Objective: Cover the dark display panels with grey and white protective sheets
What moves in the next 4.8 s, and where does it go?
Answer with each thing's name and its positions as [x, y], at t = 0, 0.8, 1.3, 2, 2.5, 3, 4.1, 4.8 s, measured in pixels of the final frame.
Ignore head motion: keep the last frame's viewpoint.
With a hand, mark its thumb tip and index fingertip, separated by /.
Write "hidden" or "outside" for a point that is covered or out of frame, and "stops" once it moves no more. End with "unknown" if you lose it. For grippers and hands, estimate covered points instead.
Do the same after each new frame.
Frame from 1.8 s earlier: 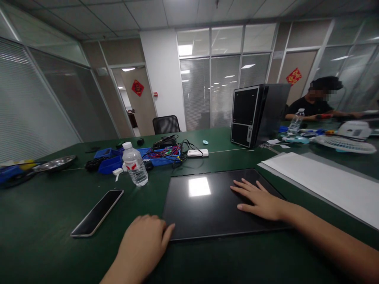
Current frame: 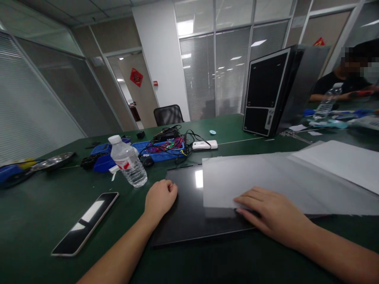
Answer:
grey translucent protective sheet: [275, 180] [234, 189] [231, 195] stops
white protective sheet: [346, 162] [346, 162] [346, 162] [362, 164] [345, 160] hidden [263, 179] [244, 186]
right hand: [244, 211]/[235, 204] [254, 206]/[241, 194] [275, 171]/[280, 171] [299, 162]/[316, 164] [303, 161]/[308, 167] unknown

